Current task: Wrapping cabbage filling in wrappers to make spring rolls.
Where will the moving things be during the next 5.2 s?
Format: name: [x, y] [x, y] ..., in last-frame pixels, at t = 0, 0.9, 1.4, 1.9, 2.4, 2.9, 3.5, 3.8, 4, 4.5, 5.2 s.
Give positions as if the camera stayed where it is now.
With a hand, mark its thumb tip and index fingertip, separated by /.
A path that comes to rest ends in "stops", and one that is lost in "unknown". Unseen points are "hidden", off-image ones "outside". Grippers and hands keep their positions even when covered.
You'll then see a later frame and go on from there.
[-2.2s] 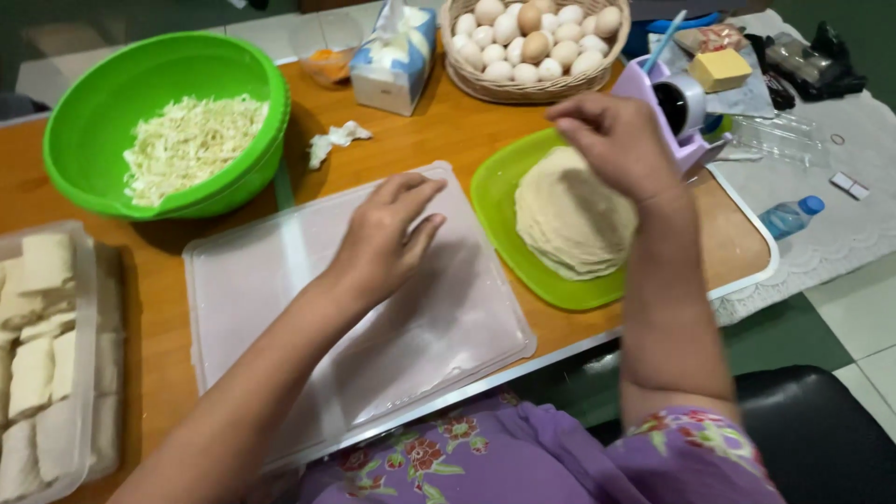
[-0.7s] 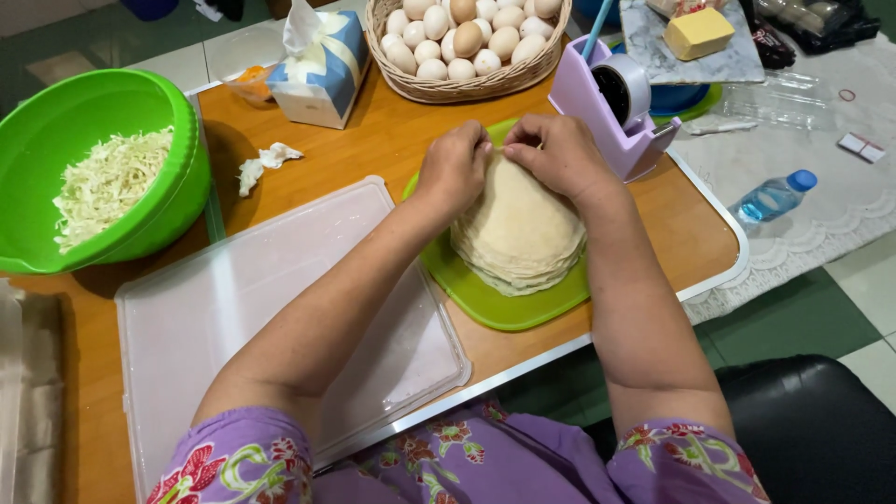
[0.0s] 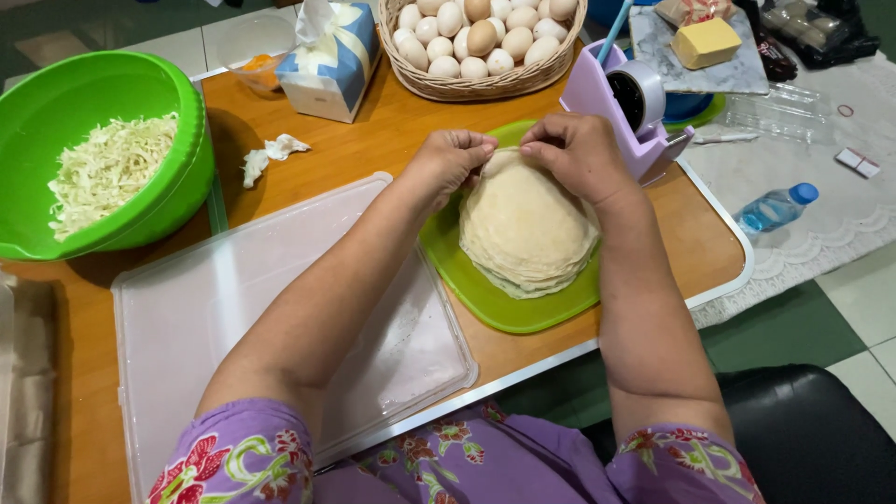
round spring roll wrapper: [526, 210] [540, 217] [543, 218] [543, 219] [542, 219] [551, 210] [551, 197] [544, 196] [512, 202] [328, 232] [346, 273]
left hand: [493, 147]/[496, 147] [522, 157]/[523, 168] [537, 154]/[535, 166] [533, 157]/[533, 166] [539, 157]/[536, 168] [537, 173]/[525, 160] [530, 172]/[527, 165] [515, 187]/[518, 184] [472, 190]/[480, 195] [280, 249]/[279, 239] [289, 273]/[280, 262]
right hand: [527, 150]/[530, 141] [538, 153]/[536, 156] [544, 157]/[533, 156] [541, 158]/[534, 158] [544, 150]/[539, 147] [551, 146]/[544, 129] [560, 129]/[556, 103] [554, 128]/[551, 96] [528, 124]/[524, 87] [366, 196]/[357, 176] [349, 236]/[350, 219]

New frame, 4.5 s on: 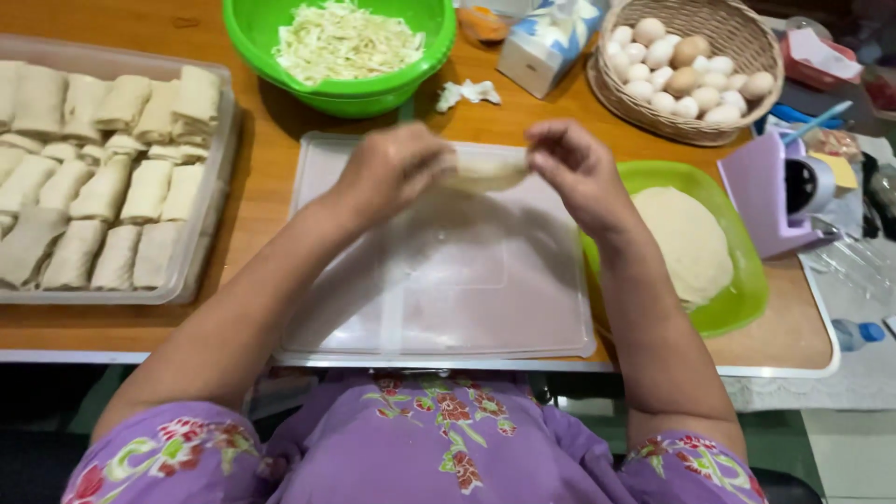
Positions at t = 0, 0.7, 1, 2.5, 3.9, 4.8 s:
round spring roll wrapper: [487, 174] [461, 223] [465, 221] [451, 215] [453, 213] [447, 217]
left hand: [444, 170]/[443, 160] [413, 196]/[407, 182] [420, 184]/[415, 178] [418, 209]/[397, 202] [411, 191]/[417, 175] [411, 167]/[412, 132]
right hand: [540, 157]/[538, 135] [483, 186]/[488, 171] [485, 184]/[491, 175] [459, 240]/[456, 216] [445, 256]/[440, 239] [476, 205]/[481, 196]

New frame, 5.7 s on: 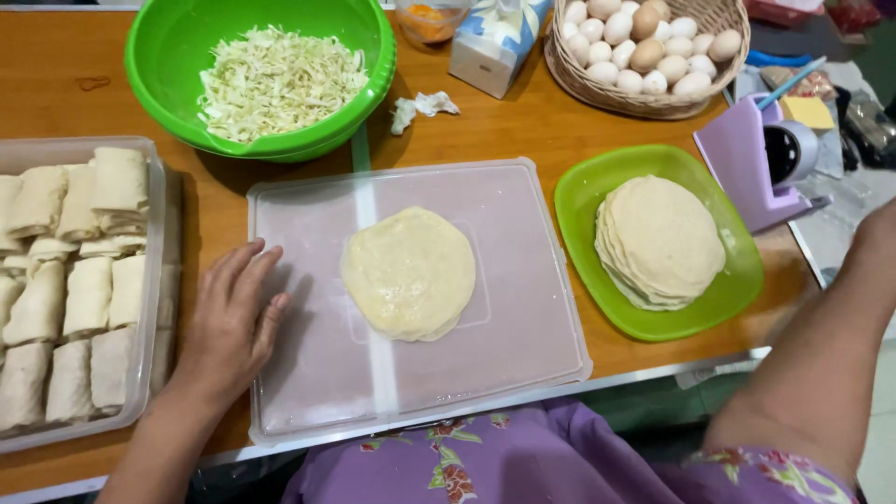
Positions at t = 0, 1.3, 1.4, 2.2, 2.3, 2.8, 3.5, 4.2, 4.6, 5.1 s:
small crumpled white tissue: [423, 108] [423, 108] [423, 108] [452, 53] [435, 57] [455, 83] [481, 73] [460, 121] [451, 142] [438, 129]
left hand: [283, 296]/[274, 249] [246, 297]/[227, 249] [268, 279]/[246, 223] [416, 62]/[401, 34] [445, 59]/[436, 34] [453, 70]/[457, 77] [453, 70]/[425, 26] [425, 51]/[459, 57] [449, 106]/[447, 88] [440, 139]/[424, 114]

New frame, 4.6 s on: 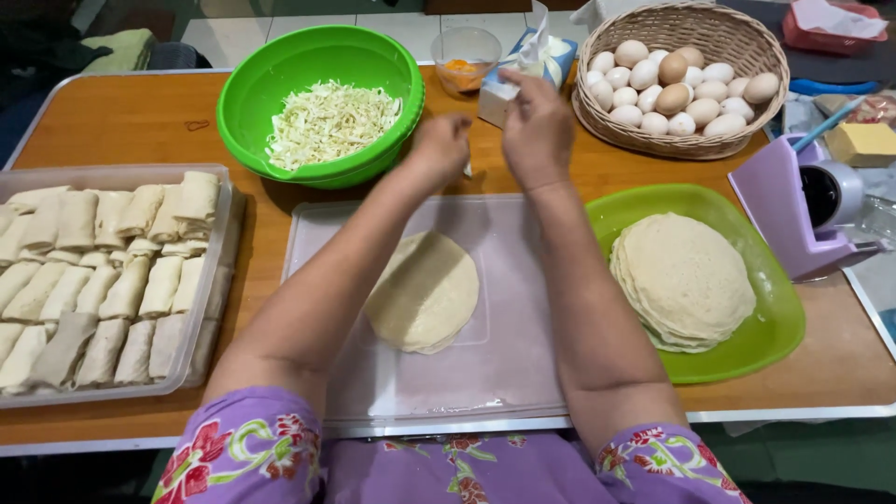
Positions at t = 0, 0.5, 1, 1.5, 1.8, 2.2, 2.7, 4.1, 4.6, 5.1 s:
white tissue sheet: [535, 35] [535, 35] [535, 35] [541, 24] outside outside [430, 221] [437, 168] [408, 163] [417, 147]
blue and white tissue box: [532, 73] [532, 73] [532, 73] [532, 73] [532, 73] [520, 156] [538, 120] [539, 112] stops
left hand: [467, 135]/[467, 119] [463, 165]/[449, 144] [456, 162]/[463, 155] [544, 71]/[538, 41] [553, 33]/[551, 6] [538, 52]/outside [426, 87]/outside [426, 146]/[430, 134] [401, 173]/[393, 108] [407, 175]/[379, 99]
right hand: [512, 103]/[504, 70] [635, 47]/[649, 13] [659, 41]/outside [773, 35]/outside [738, 33]/outside [546, 96]/[562, 76] [551, 147]/[556, 129] [443, 173]/[452, 162] [435, 168]/[431, 150] [459, 127]/[456, 120]

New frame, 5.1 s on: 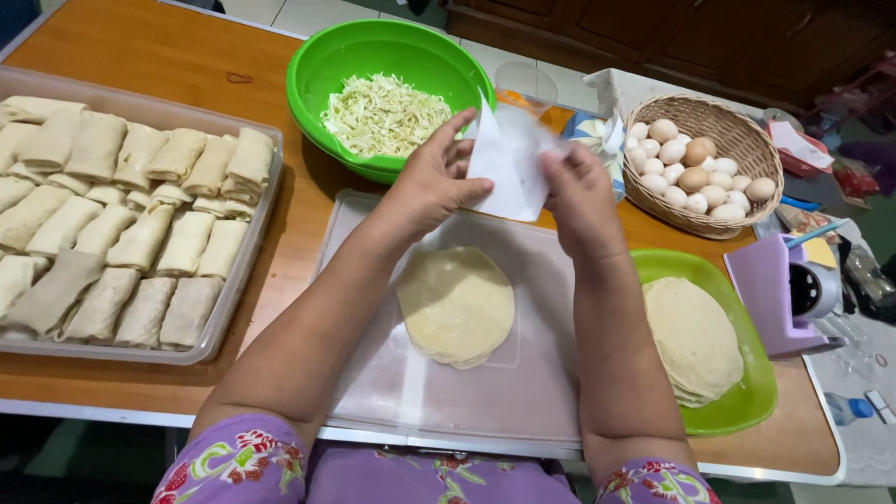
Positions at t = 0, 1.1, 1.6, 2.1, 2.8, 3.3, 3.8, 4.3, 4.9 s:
white tissue sheet: [510, 164] [494, 169] [542, 168] [506, 208] [488, 123] [499, 132] [491, 127] [490, 127] [515, 147]
left hand: [493, 186]/[476, 114] [521, 256]/[532, 196] [543, 299]/[558, 210] [531, 301]/[529, 251] [445, 132]/[502, 125] [487, 152]/[505, 132] [465, 143]/[492, 154] [488, 155]/[500, 157] [489, 166]/[528, 189]
right hand: [546, 158]/[542, 151] [527, 168]/[521, 161] [570, 146]/[557, 163] [508, 187]/[507, 205] [500, 199]/[525, 127] [482, 203]/[482, 170] [477, 198]/[472, 176] [578, 180]/[526, 119] [513, 174]/[564, 117]

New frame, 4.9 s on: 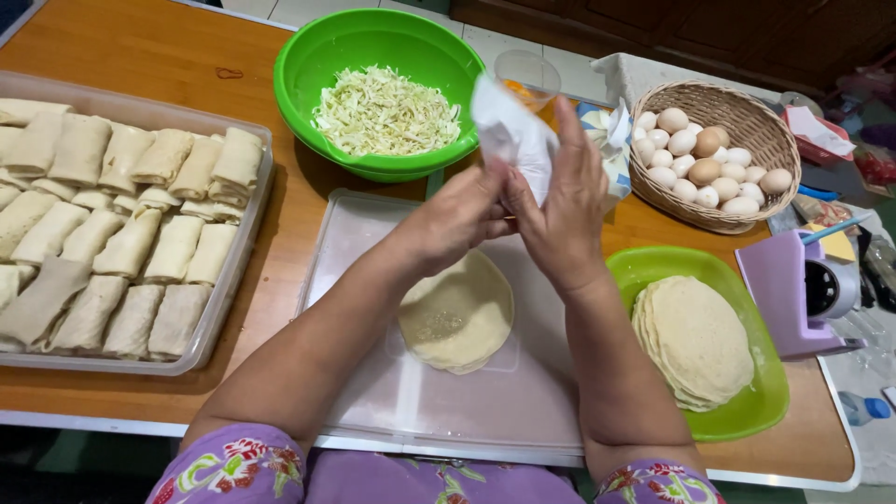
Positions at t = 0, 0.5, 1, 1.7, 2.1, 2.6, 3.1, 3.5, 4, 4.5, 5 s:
white tissue sheet: [514, 137] [499, 166] [534, 171] [533, 183] stops
pinch of shredded cabbage: hidden hidden hidden hidden hidden hidden [430, 100] [431, 48] [441, 99] [422, 104] [421, 115]
left hand: [486, 159]/[528, 181] [481, 177]/[492, 175] [550, 147]/[526, 156] [558, 195]/[569, 139] [388, 202]/[377, 156] [403, 215]/[409, 186] [419, 234]/[423, 206] [414, 233]/[421, 204] [410, 232]/[419, 202] stops
right hand: [512, 168]/[566, 105] [649, 162]/[709, 99] outside outside [636, 181]/[652, 144] [445, 83]/[438, 77] [427, 104]/[423, 80] [434, 54]/[434, 38] [433, 92]/[429, 80] [419, 105]/[412, 89] [417, 122]/[416, 98]

